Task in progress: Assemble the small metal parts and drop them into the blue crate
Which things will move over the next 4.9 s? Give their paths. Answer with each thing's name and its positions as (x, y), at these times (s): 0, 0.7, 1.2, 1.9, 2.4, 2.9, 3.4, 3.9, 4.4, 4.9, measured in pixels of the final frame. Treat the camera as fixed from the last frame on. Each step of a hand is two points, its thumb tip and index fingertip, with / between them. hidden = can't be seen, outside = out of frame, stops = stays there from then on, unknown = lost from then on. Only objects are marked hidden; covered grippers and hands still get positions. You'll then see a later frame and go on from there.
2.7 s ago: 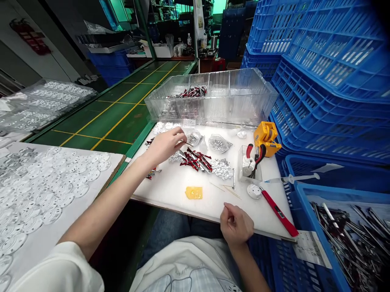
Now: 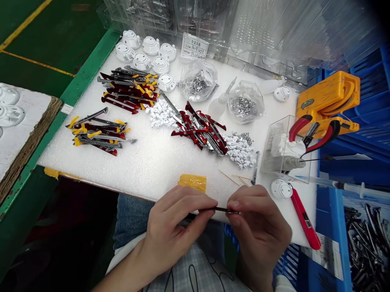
red and silver metal strip: (219, 210) (213, 212) (206, 212) (167, 179) (170, 179) (170, 176) (175, 178) (181, 180) stops
wooden toothpick: (230, 178) (230, 178) (230, 178) (230, 178) (243, 188) (195, 183) (195, 184) (197, 180) stops
left hand: (212, 205)/(220, 211) (211, 206)/(218, 217) (205, 206)/(211, 216) (173, 177)/(176, 184) (174, 176)/(176, 185) (176, 173)/(178, 181) (180, 174)/(182, 183) (184, 175)/(185, 183) stops
right hand: (227, 211)/(228, 211) (217, 212)/(220, 216) (211, 213)/(212, 217) (238, 166)/(234, 169) (229, 175)/(227, 180) (204, 182)/(195, 184) (204, 183)/(197, 185) (205, 179)/(197, 177) stops

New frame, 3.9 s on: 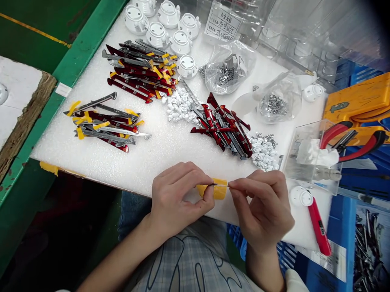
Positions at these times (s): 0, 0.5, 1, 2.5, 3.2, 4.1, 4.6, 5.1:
wooden toothpick: (222, 186) (220, 186) (220, 186) (221, 184) (218, 184) (233, 186) stops
long metal needle tool: hidden hidden hidden hidden hidden hidden (370, 173) (320, 198)
left hand: (208, 179)/(212, 190) (209, 179)/(212, 189) (208, 179)/(211, 189) (199, 177)/(207, 187) (203, 177)/(208, 188) (201, 178)/(206, 185) (200, 176)/(207, 186) (204, 177)/(209, 188)
right hand: (230, 184)/(226, 185) (227, 184)/(223, 184) (228, 184)/(225, 184) (230, 182)/(227, 182) (226, 182)/(223, 182) (271, 182)/(278, 179) (370, 168)/(359, 174) (389, 211)/(351, 190)

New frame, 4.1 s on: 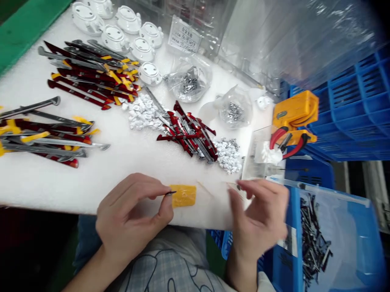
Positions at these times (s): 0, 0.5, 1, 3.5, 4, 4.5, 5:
red and silver metal strip: (167, 193) (171, 192) (170, 194) (167, 217) (181, 226) (186, 226) (187, 217)
long metal needle tool: hidden (297, 169) (263, 195) (298, 179) stops
left hand: (169, 187)/(171, 195) (168, 185)/(174, 195) (171, 186)/(175, 197) (169, 205)/(173, 216) (176, 214)/(184, 233) (182, 217)/(191, 233) (186, 211)/(189, 222)
right hand: (234, 183)/(238, 180) (299, 164)/(296, 169) (305, 199)/(281, 185) unknown

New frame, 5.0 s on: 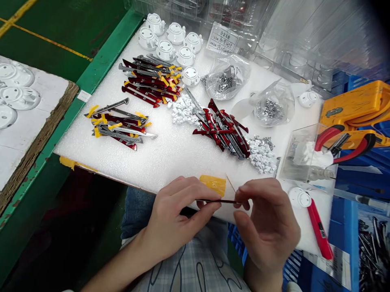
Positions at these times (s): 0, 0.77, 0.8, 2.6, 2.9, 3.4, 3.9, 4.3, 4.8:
red and silver metal strip: hidden hidden hidden (229, 160) (226, 209) (221, 216) (204, 207) (211, 204) (217, 211)
left hand: (218, 196)/(221, 205) (221, 204)/(223, 211) (221, 205)/(224, 213) (209, 158)/(216, 162) (215, 202)/(224, 207) (223, 209)/(229, 212) (192, 194)/(193, 209) (199, 204)/(211, 203) (200, 203)/(211, 210)

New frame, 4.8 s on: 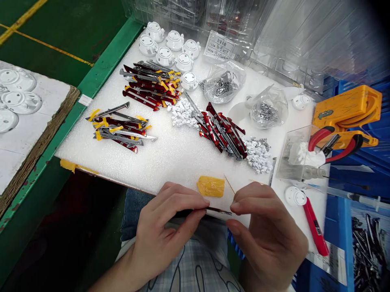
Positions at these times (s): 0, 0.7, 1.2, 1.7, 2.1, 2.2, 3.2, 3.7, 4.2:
red and silver metal strip: (216, 210) (211, 214) (191, 183) (192, 183) (191, 183) (191, 183) (195, 185) stops
wooden toothpick: (229, 184) (229, 184) (229, 180) (217, 185) (216, 185) (216, 185) (211, 185) stops
left hand: (200, 203)/(211, 209) (209, 206)/(219, 217) (194, 179)/(201, 187) (195, 179)/(202, 186) stops
right hand: (221, 217)/(230, 211) (216, 216)/(218, 218) (233, 183)/(231, 187) (227, 185)/(219, 187) (223, 185)/(216, 187) stops

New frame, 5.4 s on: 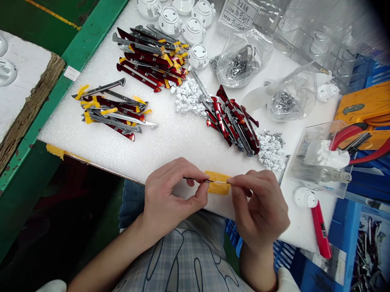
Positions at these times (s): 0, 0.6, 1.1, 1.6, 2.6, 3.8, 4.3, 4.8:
red and silver metal strip: (197, 179) (202, 179) (198, 178) (199, 179) (197, 179) (198, 177) (206, 185) (230, 207)
wooden toothpick: (220, 182) (245, 175) stops
long metal needle tool: hidden (379, 185) (383, 181) (357, 183) (270, 190) outside outside hidden
left hand: (201, 176)/(207, 184) (198, 174)/(207, 181) (195, 170)/(200, 177) (201, 176)/(207, 183) (200, 175)/(207, 183) (200, 173)/(207, 180) (205, 179)/(214, 190) (230, 198)/(239, 211)
right hand: (234, 183)/(229, 183) (297, 183)/(307, 181) (382, 173)/(364, 182) unknown

